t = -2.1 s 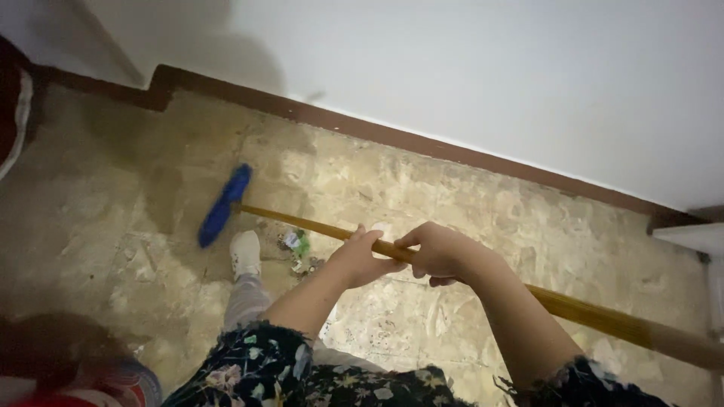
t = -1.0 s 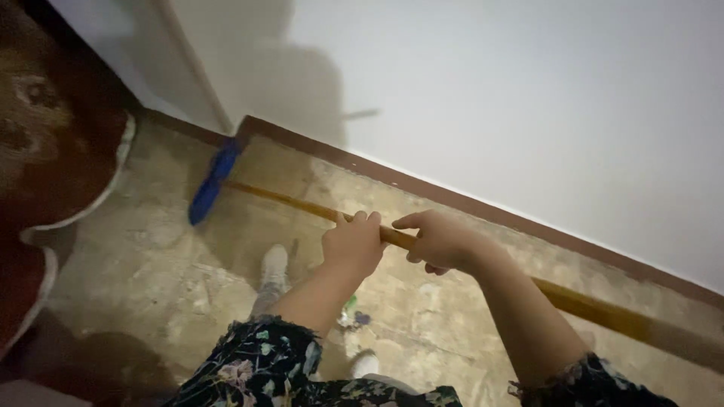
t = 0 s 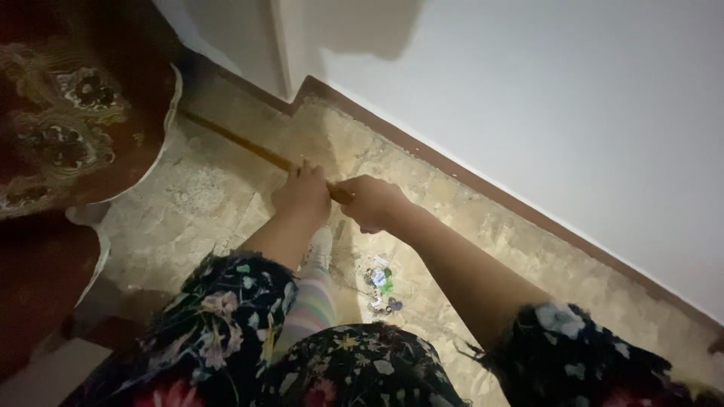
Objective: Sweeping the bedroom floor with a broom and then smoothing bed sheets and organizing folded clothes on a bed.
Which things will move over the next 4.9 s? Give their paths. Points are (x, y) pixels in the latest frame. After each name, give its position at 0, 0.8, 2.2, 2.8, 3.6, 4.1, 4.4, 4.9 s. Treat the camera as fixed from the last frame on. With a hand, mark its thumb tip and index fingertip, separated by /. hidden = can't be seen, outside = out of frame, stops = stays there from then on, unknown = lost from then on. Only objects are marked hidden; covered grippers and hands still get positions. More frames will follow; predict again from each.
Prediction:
broom with wooden handle and blue head: (317, 181) (455, 351) outside outside outside (424, 364) (402, 322) (407, 222)
left hand: (320, 196)/(317, 171) (456, 357)/(449, 331) outside outside outside (458, 386)/(451, 376) (433, 330)/(422, 326) (448, 201)/(439, 208)
right hand: (349, 208)/(336, 193) outside/(482, 378) outside outside/(508, 398) outside (399, 366)/(421, 358) (385, 321)/(400, 330) (386, 230)/(396, 242)

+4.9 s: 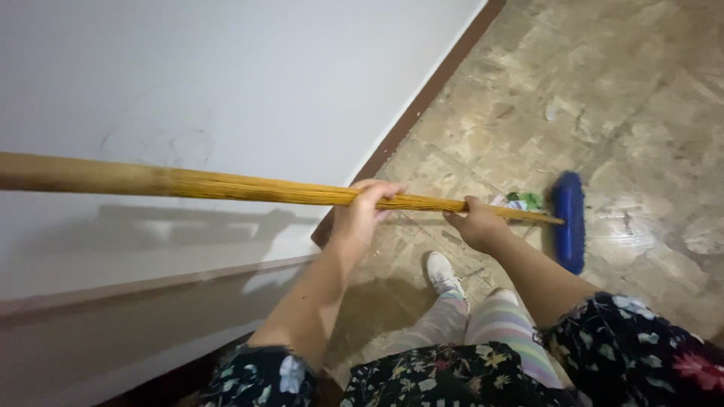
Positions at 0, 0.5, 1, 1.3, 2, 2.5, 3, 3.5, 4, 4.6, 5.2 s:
broom with wooden handle and blue head: (430, 203) (370, 212) (504, 230) (503, 234) (344, 209) (254, 199) (313, 179) (458, 115) (512, 93) (393, 179) (296, 261)
small pile of wrappers and dirt: (518, 202) (518, 202) (518, 202) (518, 202) (518, 202) (416, 187) (422, 197) stops
left hand: (391, 184)/(402, 188) (302, 198)/(308, 207) (469, 198)/(480, 220) (478, 209)/(488, 227) (288, 195)/(296, 202) (169, 189)/(192, 199) (237, 166)/(256, 172) (415, 101)/(427, 106) (494, 66)/(500, 72) (348, 187)/(357, 184) (223, 293)/(244, 289)
right hand: (446, 216)/(467, 203) (395, 225)/(410, 211) (530, 239)/(545, 235) (527, 241)/(549, 224) (374, 217)/(393, 209) (291, 210)/(306, 197) (347, 190)/(367, 176) (482, 127)/(489, 114) (527, 112)/(530, 98) (417, 180)/(417, 166) (330, 249)/(333, 230)

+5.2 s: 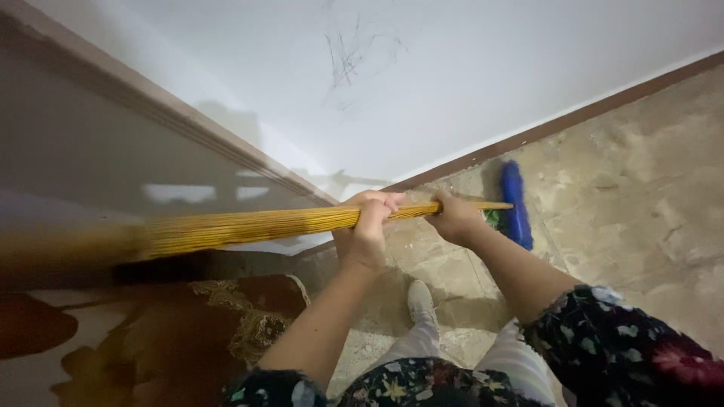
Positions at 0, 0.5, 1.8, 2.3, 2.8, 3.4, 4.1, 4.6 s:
broom with wooden handle and blue head: (416, 210) (501, 176) (392, 200) (345, 207) (406, 194) (544, 235) (472, 179) (398, 108)
small pile of wrappers and dirt: (491, 217) (491, 217) (491, 210) (460, 204) (439, 199) stops
left hand: (379, 202)/(394, 210) (477, 149)/(488, 164) (370, 194)/(379, 192) (310, 197)/(327, 201) (371, 171)/(386, 178) (557, 215)/(560, 218) (474, 118)/(465, 141) (372, 32)/(366, 51)
right hand: (428, 216)/(435, 201) (514, 182)/(524, 176) (409, 206)/(424, 198) (367, 216)/(379, 199) (429, 212)/(441, 205) (538, 263)/(553, 260) (469, 201)/(497, 223) (401, 134)/(425, 157)

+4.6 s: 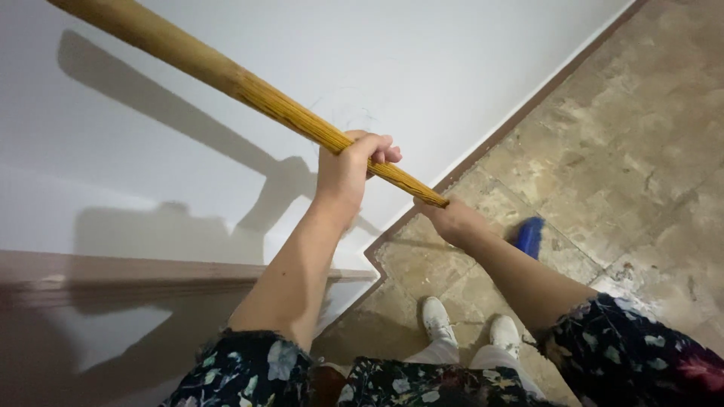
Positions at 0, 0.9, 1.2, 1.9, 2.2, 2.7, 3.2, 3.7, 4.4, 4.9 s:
broom with wooden handle and blue head: (413, 187) (362, 179) (438, 185) (621, 215) (663, 266) outside outside outside outside (669, 226)
small pile of wrappers and dirt: (439, 229) (439, 229) (439, 229) (439, 229) (439, 229) (439, 229) (439, 229) (439, 229) (477, 213) (447, 231)
left hand: (384, 139)/(383, 158) (289, 107)/(298, 130) (404, 121)/(410, 138) (541, 242)/(529, 210) (621, 298)/(615, 270) outside outside outside outside (641, 238)/(631, 234)
right hand: (415, 203)/(441, 213) (368, 195)/(392, 190) (450, 210)/(455, 197) (624, 204)/(620, 205) outside/(710, 260) outside outside outside outside outside

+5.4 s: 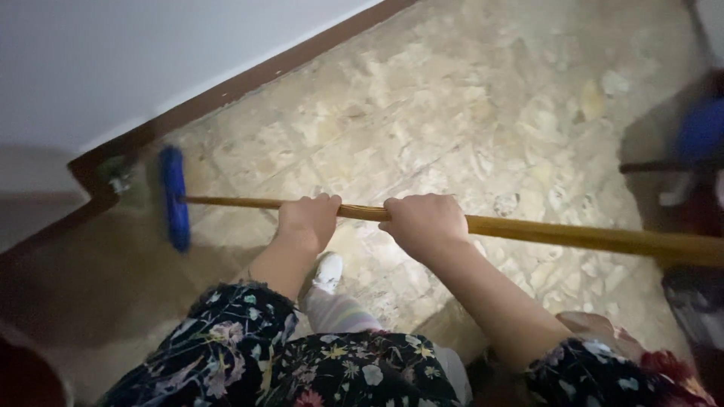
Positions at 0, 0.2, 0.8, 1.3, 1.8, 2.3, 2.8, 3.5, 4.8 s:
broom with wooden handle and blue head: (345, 210) (394, 220) (388, 206) (317, 191) (320, 208) (422, 278) (386, 308) (260, 311) outside
small pile of wrappers and dirt: (116, 175) (116, 175) (116, 175) (116, 175) (116, 175) (116, 175) (116, 175) (96, 182) hidden
left hand: (326, 217)/(328, 209) (377, 226)/(375, 216) (377, 212)/(371, 204) (302, 197)/(306, 191) (313, 213)/(307, 204) (418, 280)/(404, 267) (380, 309)/(373, 296) (260, 308)/(259, 290) outside
right hand: (383, 228)/(400, 223) (438, 242)/(450, 238) (422, 229)/(433, 224) (345, 210)/(359, 206) (344, 229)/(365, 225) (468, 317)/(485, 312) (417, 354)/(426, 346) (275, 359)/(292, 352) outside

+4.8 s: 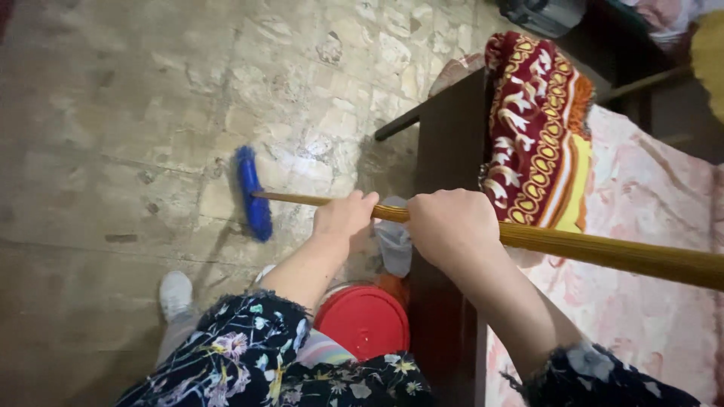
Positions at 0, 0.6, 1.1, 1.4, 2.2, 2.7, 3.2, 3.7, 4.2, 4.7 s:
broom with wooden handle and blue head: (379, 211) (316, 214) (164, 241) (15, 278) outside outside hidden hidden hidden hidden
left hand: (368, 217)/(370, 205) (306, 221)/(310, 208) (159, 248)/(165, 241) (19, 285)/(36, 271) outside outside outside outside unknown
right hand: (416, 223)/(428, 228) (352, 222)/(358, 220) (174, 254)/(196, 239) (1, 296)/(45, 280) outside unknown

